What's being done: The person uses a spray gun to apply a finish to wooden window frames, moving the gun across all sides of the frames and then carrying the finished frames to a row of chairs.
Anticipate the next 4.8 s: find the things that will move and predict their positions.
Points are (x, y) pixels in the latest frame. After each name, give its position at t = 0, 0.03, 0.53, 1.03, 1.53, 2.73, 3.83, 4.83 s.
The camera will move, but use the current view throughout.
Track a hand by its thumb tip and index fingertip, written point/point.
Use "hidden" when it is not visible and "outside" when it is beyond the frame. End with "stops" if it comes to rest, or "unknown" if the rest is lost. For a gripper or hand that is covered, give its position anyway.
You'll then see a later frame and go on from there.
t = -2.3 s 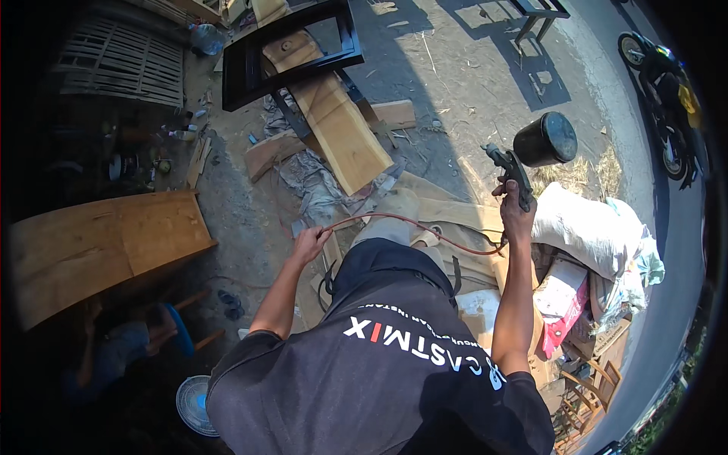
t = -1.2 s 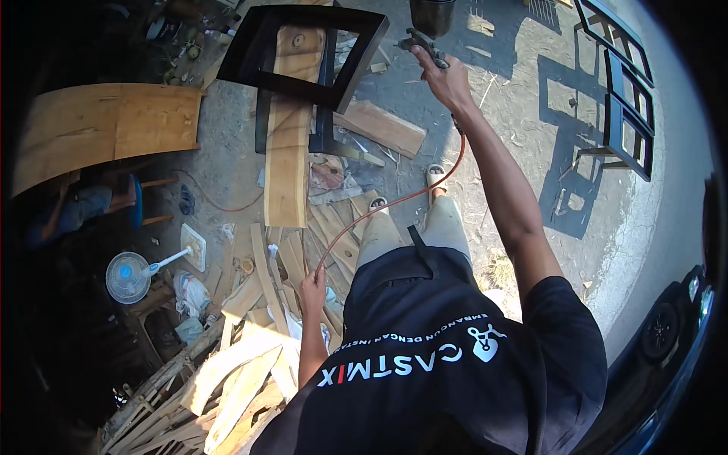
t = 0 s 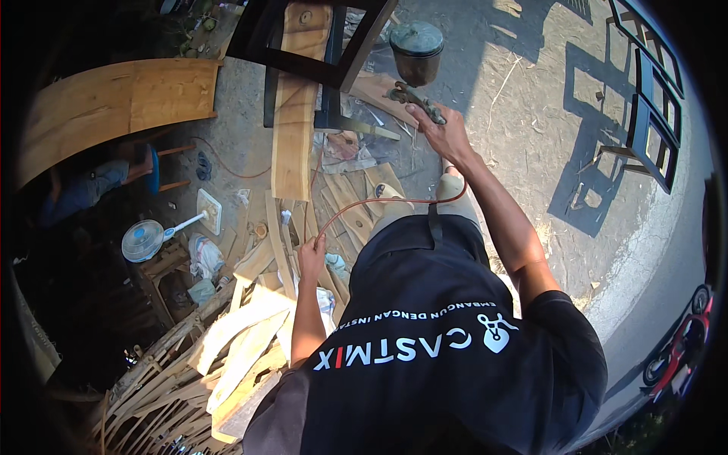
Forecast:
spray gun with dark paint cup: (415, 77) (419, 75) (462, 24) outside (413, 18) (301, 45) outside outside
red air hose: (375, 201) (375, 200) (394, 180) (414, 161) (400, 182) (314, 215) (280, 147) (264, 147)
left hand: (323, 236)/(320, 247) (323, 236)/(320, 247) (331, 234)/(330, 243) (338, 223)/(335, 234) (336, 225)/(334, 234) (278, 238)/(278, 243) (242, 228)/(244, 237) (247, 223)/(249, 233)
right hand: (409, 110)/(415, 115) (411, 105)/(418, 112) (448, 39)/(455, 64) (449, 9)/(460, 31) (412, 49)/(430, 59) (293, 76)/(333, 83) (275, 0)/outside outside

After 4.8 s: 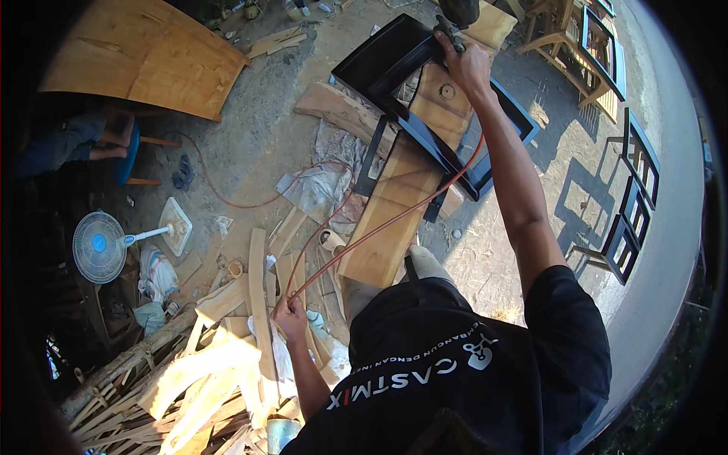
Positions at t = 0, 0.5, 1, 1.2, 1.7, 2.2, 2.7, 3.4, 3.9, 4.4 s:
spray gun with dark paint cup: (453, 23) (401, 48) (378, 54) (406, 27) (432, 11) (421, 48) (394, 55) (328, 144) (304, 97) (378, 188)
red air hose: (381, 227) (321, 238) (290, 241) (287, 223) (284, 173) (261, 162) (229, 125) (230, 113) (226, 115) (244, 133)
left hand: (294, 294)/(291, 304) (242, 267)/(238, 275) (222, 267)/(219, 275) (223, 262)/(219, 270) (216, 212)/(211, 221) (204, 158)/(196, 167) (194, 110)/(190, 113) (210, 76)/(208, 78) (211, 83)/(211, 84) (215, 90)/(209, 92)
right hand: (434, 36)/(454, 55) (380, 68)/(400, 91) (354, 74)/(377, 90) (379, 41)/(405, 59) (406, 20)/(433, 45) (390, 59)/(404, 85) (361, 55)/(370, 86) (300, 127)/(308, 146) (272, 102)/(288, 111) (353, 165)/(348, 173)

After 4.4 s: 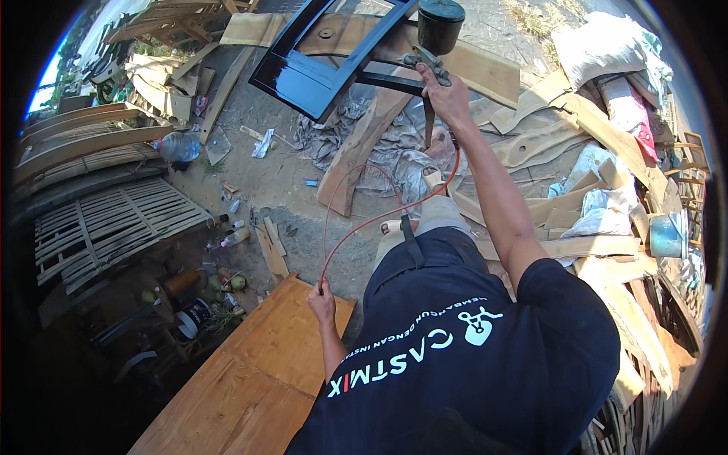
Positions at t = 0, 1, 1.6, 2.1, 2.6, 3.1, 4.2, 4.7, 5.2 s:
spray gun with dark paint cup: (433, 48) (449, 49) (391, 98) (381, 106) (483, 20) outside outside (317, 15) outside
red air hose: (381, 216) (399, 189) (385, 212) (386, 220) (417, 167) (408, 162) (329, 159) (329, 170) (345, 142)
left hand: (324, 278)/(325, 288) (325, 256)/(325, 265) (331, 271)/(331, 284) (336, 279)/(338, 292) (344, 257)/(344, 267) (347, 247)/(346, 253) (291, 238)/(291, 246) (290, 240)/(291, 248) (310, 237)/(311, 245)
right hand: (417, 67)/(422, 85) (442, 70)/(437, 74) (394, 125)/(396, 124) (388, 134)/(390, 134) (468, 30)/(465, 44) (440, 11)/(445, 30) (331, 9)/(350, 19) (311, 32)/(331, 47) outside

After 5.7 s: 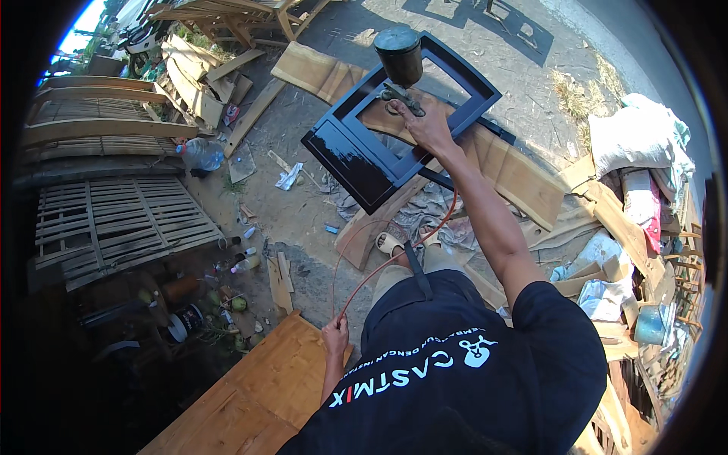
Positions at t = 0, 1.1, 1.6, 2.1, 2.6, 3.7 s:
spray gun with dark paint cup: (400, 80) (470, 52) (434, 114) (290, 180) (253, 181) (233, 94)
red air hose: (398, 255) (409, 244) (363, 273) (306, 311) (286, 275) hidden
left hand: (344, 315)/(343, 320) (351, 316)/(350, 321) (315, 320)/(316, 321) (303, 301)/(304, 298) (314, 318)/(321, 322) (227, 187)/(229, 191)
right hand: (392, 102)/(398, 106) (452, 68)/(459, 76) (418, 140)/(416, 143) (278, 216)/(290, 207) (245, 213)/(260, 207) (221, 117)/(230, 103)

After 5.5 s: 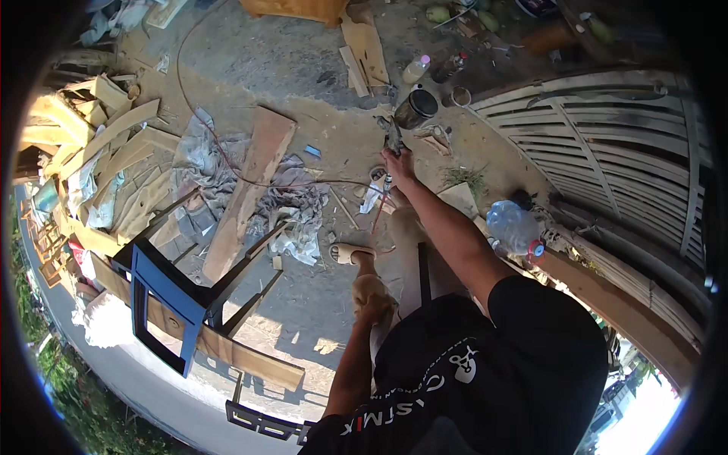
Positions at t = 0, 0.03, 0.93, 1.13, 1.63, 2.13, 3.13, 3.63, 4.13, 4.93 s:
spray gun with dark paint cup: (403, 121) (424, 119) (490, 326) (487, 329) (487, 311) (482, 307) (482, 306) (480, 307) (487, 311) hidden
red air hose: (324, 182) (339, 173) (411, 271) (416, 263) (425, 268) (422, 257) (420, 239) (432, 222) (137, 134) (137, 134)
left hand: (399, 302)/(388, 288) (396, 303)/(385, 288) (358, 327)/(352, 300) (362, 330)/(358, 305) (357, 339)/(352, 314) (354, 341)/(347, 317) (352, 344)/(345, 322) (351, 344)/(345, 322) (364, 341)/(357, 323) (311, 378)/(314, 368)
right hand: (400, 146)/(401, 146) (401, 145)/(403, 145) (486, 313)/(481, 316) (487, 314)/(481, 316) (481, 298)/(477, 300) (477, 295)/(472, 296) (479, 297)/(472, 299) (477, 296)/(470, 298) (470, 312)/(460, 315) (478, 251)/(478, 255)

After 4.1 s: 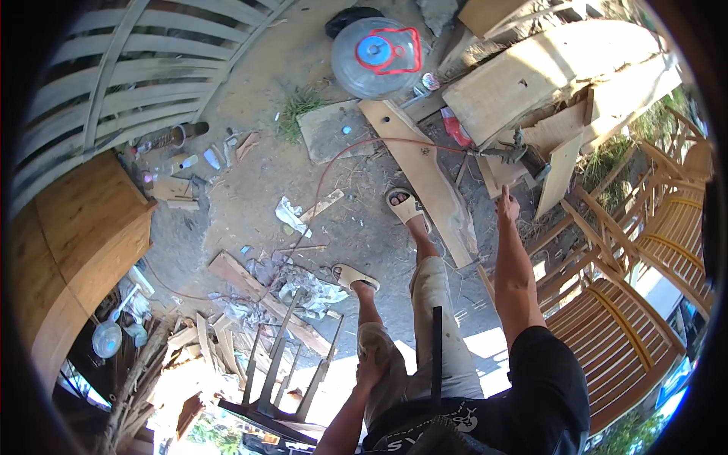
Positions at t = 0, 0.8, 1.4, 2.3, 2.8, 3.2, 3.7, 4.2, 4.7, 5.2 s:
glossy black wooden frame: (271, 421) (271, 421) (271, 421) (273, 418) (273, 428) outside outside outside outside outside
left hand: (388, 360)/(373, 346) (332, 434)/(334, 424) outside/(317, 453) (302, 443)/(306, 426) (307, 451)/(308, 434) outside outside outside outside outside
right hand: (501, 184)/(502, 194) (316, 207)/(333, 199) (204, 391)/(213, 375) (211, 396)/(227, 392) (211, 410)/(226, 401) (214, 450)/(229, 440) outside outside outside outside

